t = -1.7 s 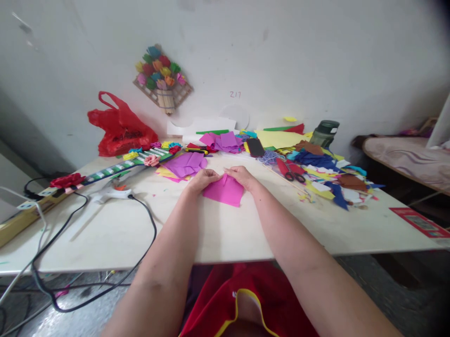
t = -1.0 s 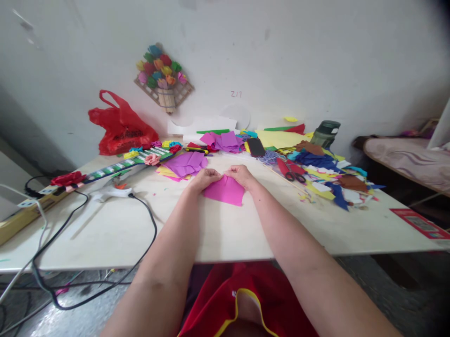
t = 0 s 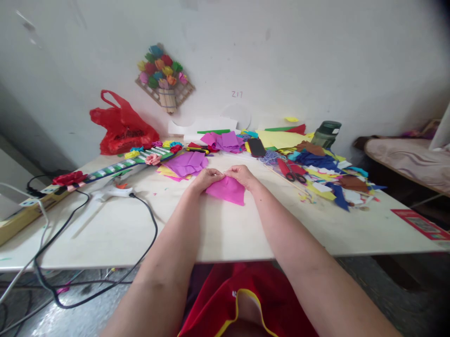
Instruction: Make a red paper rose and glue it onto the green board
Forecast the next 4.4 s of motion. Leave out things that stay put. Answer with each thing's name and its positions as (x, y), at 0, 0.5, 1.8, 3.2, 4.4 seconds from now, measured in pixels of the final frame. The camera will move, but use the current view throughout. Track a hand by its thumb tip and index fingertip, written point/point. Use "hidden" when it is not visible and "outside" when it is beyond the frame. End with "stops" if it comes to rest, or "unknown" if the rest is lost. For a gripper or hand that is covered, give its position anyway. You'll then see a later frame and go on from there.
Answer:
right hand: (224, 173)/(227, 176) (224, 170)/(230, 176) (230, 162)/(235, 170) (224, 169)/(222, 170) (226, 169)/(223, 171)

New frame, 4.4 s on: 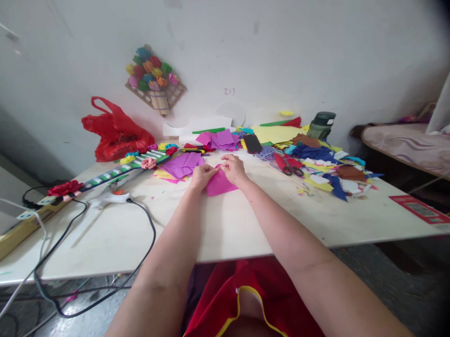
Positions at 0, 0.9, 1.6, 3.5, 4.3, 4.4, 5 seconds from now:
left hand: (222, 169)/(215, 174) (215, 167)/(211, 172) (214, 165)/(212, 174) unknown
right hand: (223, 167)/(220, 170) (234, 153)/(231, 158) (222, 167)/(226, 168) (222, 169)/(218, 169) (221, 167)/(218, 168) (222, 165)/(218, 165) (223, 165)/(227, 167)

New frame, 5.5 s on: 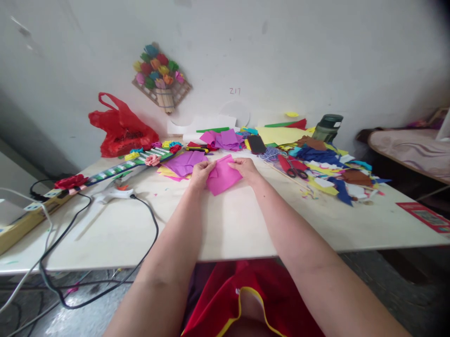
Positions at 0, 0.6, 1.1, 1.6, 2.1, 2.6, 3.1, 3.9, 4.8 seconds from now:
right hand: (226, 164)/(227, 164) (226, 168)/(221, 165) (226, 172)/(218, 171) (226, 172)/(217, 172) (225, 163)/(224, 169) (223, 164)/(232, 172) (231, 173)/(223, 164) (229, 168)/(222, 165) (222, 168)/(226, 173)

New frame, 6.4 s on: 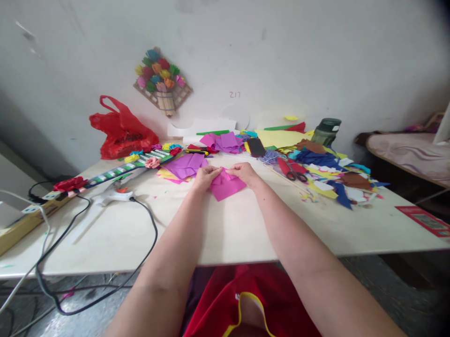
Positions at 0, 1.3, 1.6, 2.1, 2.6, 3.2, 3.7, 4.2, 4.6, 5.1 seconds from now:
pink square of folding paper: (226, 184) (226, 188) (224, 185) (224, 185) (221, 173) (224, 172) (223, 178) (223, 177) (225, 179) (225, 180)
left hand: (224, 169)/(221, 174) (226, 171)/(220, 175) (222, 167)/(217, 172) (223, 168)/(219, 172) (211, 159)/(209, 167) (215, 161)/(212, 167) (215, 162)/(211, 173) (214, 162)/(211, 172) (217, 164)/(216, 172) (219, 163)/(217, 172)
right hand: (224, 171)/(228, 174) (224, 174)/(227, 177) (225, 171)/(231, 174) (226, 169)/(231, 174) (221, 166)/(222, 168) (218, 172)/(222, 168) (217, 176)/(220, 175) (222, 168)/(224, 168) (227, 168)/(224, 163) (222, 165)/(223, 161)

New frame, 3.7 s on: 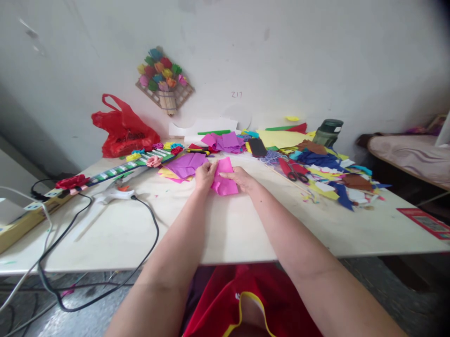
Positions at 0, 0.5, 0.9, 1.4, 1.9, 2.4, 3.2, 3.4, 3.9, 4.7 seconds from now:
right hand: (219, 176)/(221, 175) (223, 167)/(225, 168) (229, 167)/(225, 163) (223, 165)/(225, 161) (230, 162)/(232, 169) (226, 168)/(228, 168) (225, 168)/(224, 165) (224, 167)/(223, 165) (226, 172)/(222, 170) (227, 169)/(225, 172)

